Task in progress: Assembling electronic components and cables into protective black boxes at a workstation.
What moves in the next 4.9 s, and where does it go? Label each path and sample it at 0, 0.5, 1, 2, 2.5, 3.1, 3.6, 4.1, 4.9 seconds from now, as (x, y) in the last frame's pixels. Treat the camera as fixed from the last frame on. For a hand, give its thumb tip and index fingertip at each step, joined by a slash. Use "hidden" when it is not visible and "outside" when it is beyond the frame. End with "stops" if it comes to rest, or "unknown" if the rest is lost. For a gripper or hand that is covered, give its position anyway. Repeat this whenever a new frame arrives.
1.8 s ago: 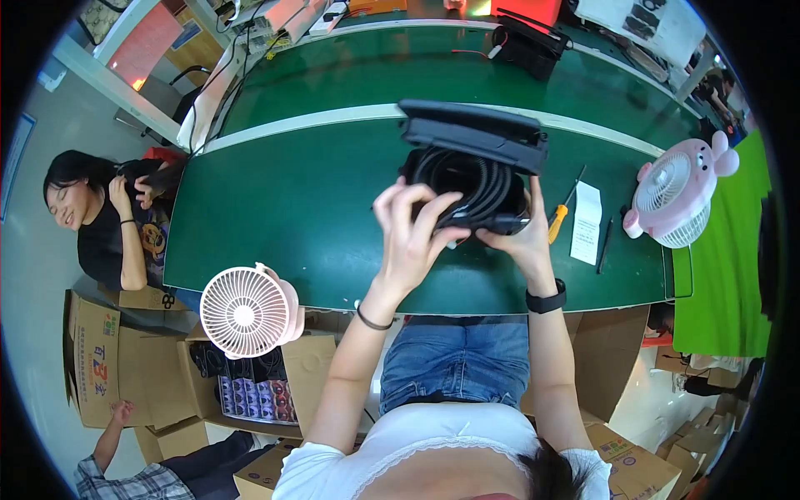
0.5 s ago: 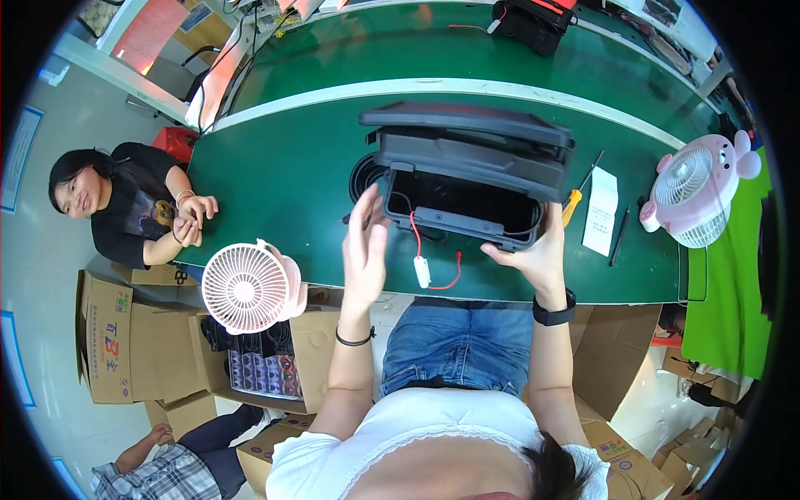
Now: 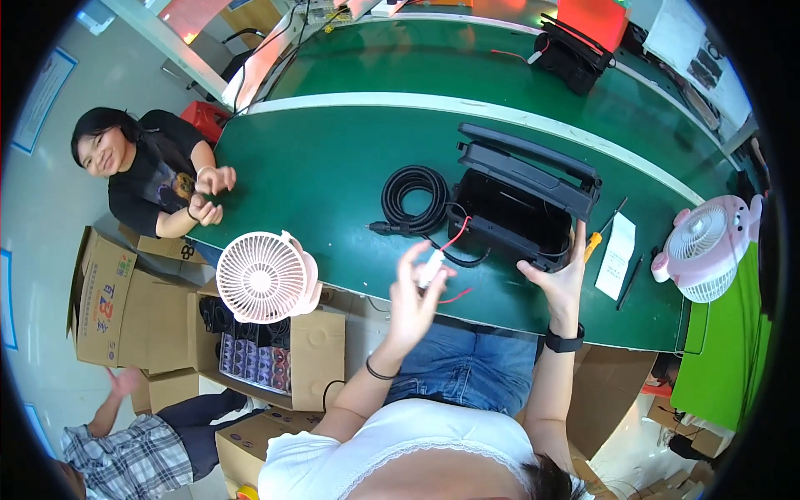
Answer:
black plastic box with hinged lid: (519, 206) (505, 208) (503, 210) (496, 212) (497, 212) (500, 213) (502, 211) (499, 210) (495, 210)
left hand: (444, 274)/(420, 239) (434, 226)/(424, 215) (454, 212)/(445, 199) (475, 266)/(479, 253) (478, 242)/(463, 240) (473, 239)/(462, 241) (494, 241)/(487, 221) (531, 296)/(545, 269) (462, 269)/(457, 232)
right hand: (519, 264)/(581, 210) (509, 272)/(567, 212) (510, 265)/(561, 206) (567, 157)/(554, 151) (567, 162)/(553, 156) (572, 164)/(556, 153) (575, 172)/(559, 155) (574, 176)/(560, 158) (570, 193)/(557, 164)

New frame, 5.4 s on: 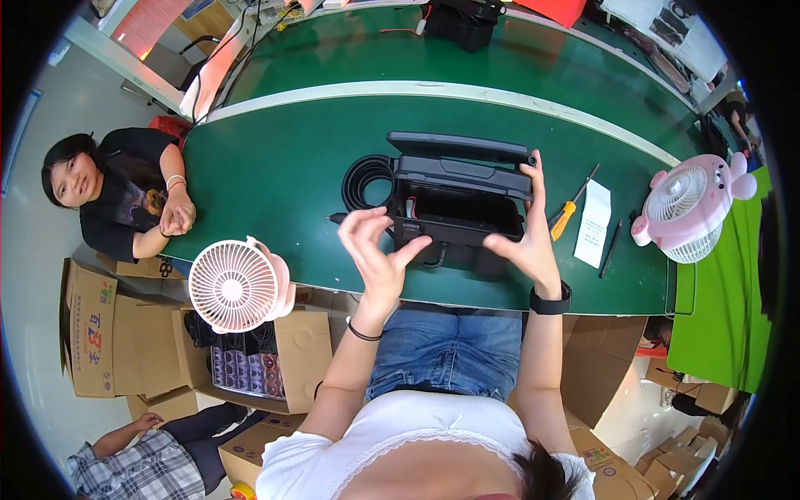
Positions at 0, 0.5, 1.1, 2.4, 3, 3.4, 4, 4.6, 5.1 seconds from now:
black plastic box with hinged lid: (460, 206) (461, 205) (461, 199) (463, 196) (460, 196) (463, 194) (465, 194) (468, 185) (451, 149)
yellow-handled screwdriver: (571, 206) (571, 206) (571, 206) (571, 206) (571, 206) (571, 206) (571, 206) (571, 206) (545, 245)
left hand: (429, 235)/(386, 216) (430, 230)/(412, 217) (434, 210)/(414, 206) (429, 199)/(393, 160) (427, 191)/(396, 155) (426, 195)/(396, 153) (474, 208)/(492, 174) (478, 202)/(486, 163) (440, 119)/(442, 113)
right hand: (479, 243)/(523, 162) (481, 243)/(516, 188) (486, 226)/(528, 186) (495, 210)/(509, 186) (511, 180)/(514, 183) (510, 201)/(525, 158) (503, 202)/(525, 157) (546, 205)/(555, 191) (540, 258)/(556, 233)

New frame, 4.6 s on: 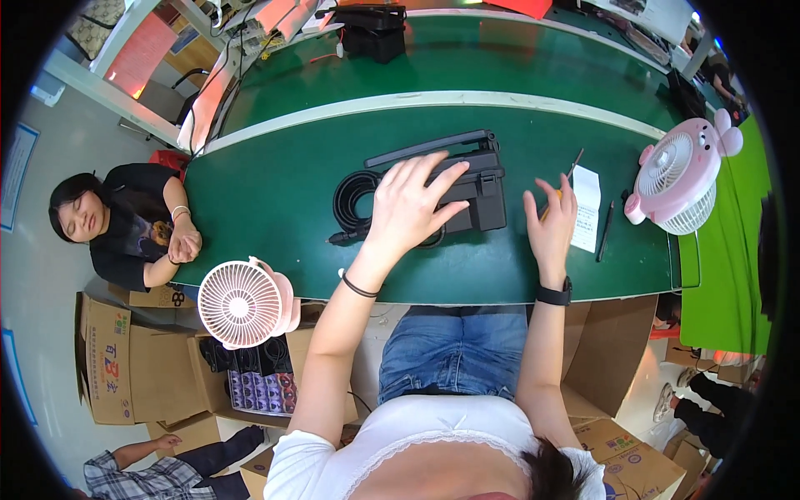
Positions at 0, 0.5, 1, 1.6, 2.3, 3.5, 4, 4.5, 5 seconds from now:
black plastic box with hinged lid: (448, 187) (429, 156) (428, 152) (426, 152) (427, 152) (428, 154) (442, 202) (458, 206) (441, 229)
yellow-handled screwdriver: (566, 182) (529, 236) (487, 239) (484, 240) (476, 257) (460, 257) (558, 219) (560, 203) (543, 198)
left hand: (460, 203)/(462, 164) (415, 129)/(417, 122) (409, 128)/(413, 122) (411, 130)/(415, 124) (410, 130)/(415, 124) (413, 137)/(413, 126) (450, 248)/(458, 230) (444, 257)/(386, 187) (448, 282)/(373, 225)
right hand: (531, 198)/(539, 183) (529, 250)/(542, 223) (490, 250)/(490, 230) (489, 251)/(491, 229) (483, 270)/(482, 242) (464, 270)/(466, 239) (539, 214)/(544, 211) (533, 204)/(547, 197) (514, 201)/(532, 201)

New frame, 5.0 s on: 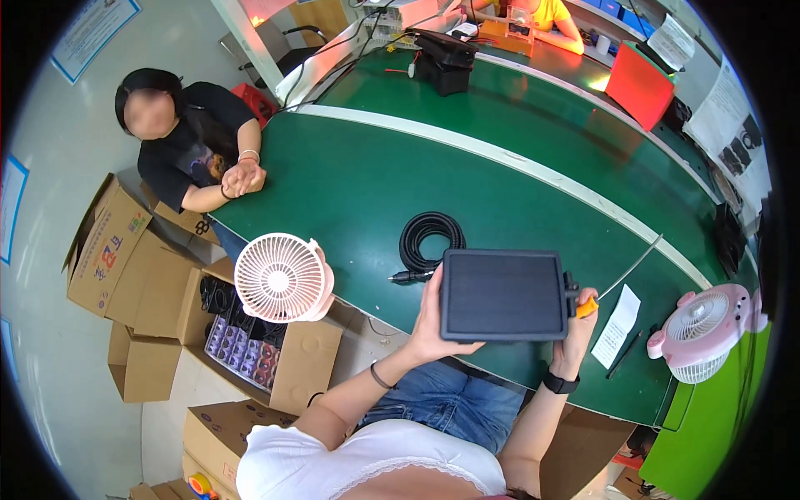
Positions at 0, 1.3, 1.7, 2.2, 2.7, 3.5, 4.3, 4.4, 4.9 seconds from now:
black plastic box with hinged lid: (502, 296) (323, 135) stops
yellow-handled screwdriver: (592, 304) (519, 306) (519, 299) (544, 285) (560, 331) (545, 349) (535, 364) stops
black plastic box with hinged lid: (442, 62) (425, 60) (436, 70) (493, 161) (508, 281) (494, 285) (486, 293) stops
left hand: (481, 343)/(439, 262) (425, 90)/(413, 68) (435, 92)/(427, 83) (485, 201)/(484, 190) (514, 369)/(534, 351) (454, 228)/(462, 206) (380, 252)/(362, 222) (392, 277)/(386, 252) (432, 348)/(454, 350)
right hand: (566, 295)/(581, 302) (507, 305)/(514, 301) (503, 300)/(512, 294) (528, 278)/(531, 278) (546, 317)/(553, 319) (508, 350)/(535, 342) (497, 362)/(524, 361) stops

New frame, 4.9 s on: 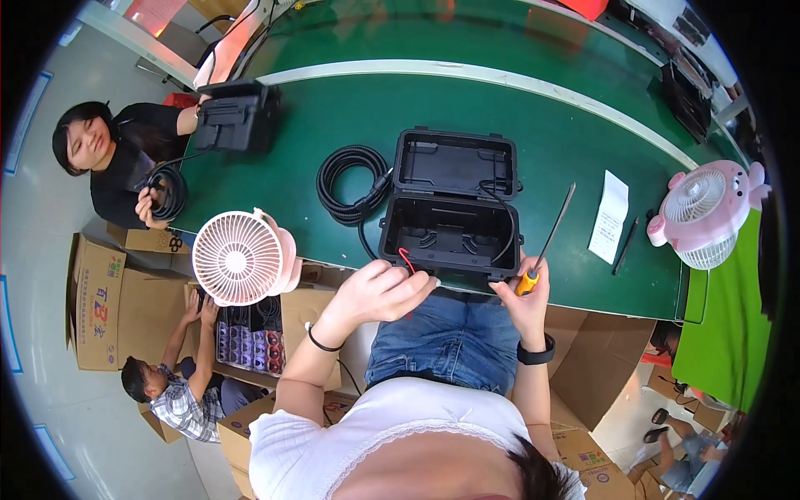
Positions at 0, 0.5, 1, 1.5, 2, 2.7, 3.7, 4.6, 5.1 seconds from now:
yellow-handled screwdriver: (532, 275) (533, 280) (561, 240) (551, 196) (582, 191) (572, 171) (562, 148) (555, 141) (546, 147)
black plastic box with hinged lid: (452, 210) (458, 210) (452, 227) (456, 228) (482, 197) (471, 188) (460, 169) (454, 171) (447, 176)
left hand: (412, 285)/(435, 281) (407, 236)/(412, 213) (436, 307)/(429, 279) (434, 309)/(437, 260) (461, 284)/(478, 222) (480, 278)/(508, 229) (427, 231)/(432, 197) (450, 248)/(452, 197) (425, 230)/(405, 196)
right hand: (492, 282)/(520, 274) (492, 285)/(520, 278) (541, 237)/(549, 236) (524, 193)/(539, 190) (548, 189)/(567, 181) (543, 166)/(558, 164) (534, 147)/(549, 146) (528, 134)/(542, 140) (516, 144)/(533, 147)

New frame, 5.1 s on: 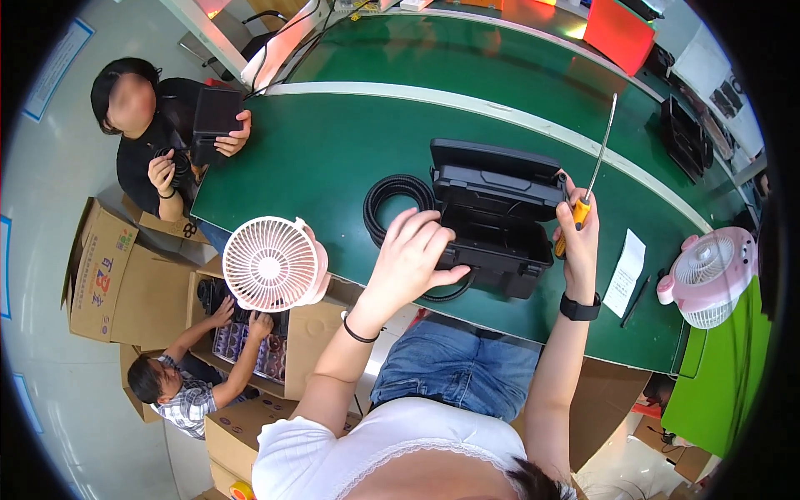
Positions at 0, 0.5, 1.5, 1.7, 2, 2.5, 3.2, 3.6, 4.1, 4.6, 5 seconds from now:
yellow-handled screwdriver: (584, 205) (584, 219) (584, 238) (581, 243) (582, 246) (584, 246) (566, 281) (576, 269) (577, 227) (567, 243) (566, 246)
black plastic box with hinged lid: (495, 220) (492, 230) (492, 238) (490, 235) (491, 235) (489, 232) (495, 225) stops
left hand: (463, 266)/(451, 231) (462, 282)/(474, 243) (463, 258)/(435, 235) (461, 256)/(443, 241) (462, 256)/(440, 233) (467, 254)/(441, 230) (473, 248)/(447, 232) (473, 247)/(447, 231) (473, 249)/(447, 232) (473, 245)/(447, 231) (456, 222)/(445, 207)
right hand: (559, 199)/(571, 203) (557, 217)/(572, 213) (553, 236)/(577, 234) (546, 246)/(575, 241) (545, 248)/(573, 242) (544, 244)/(573, 241) (538, 270)/(556, 277) (540, 255)/(556, 234) (552, 221)/(553, 217) (548, 238)/(544, 228) (541, 235)/(542, 220)

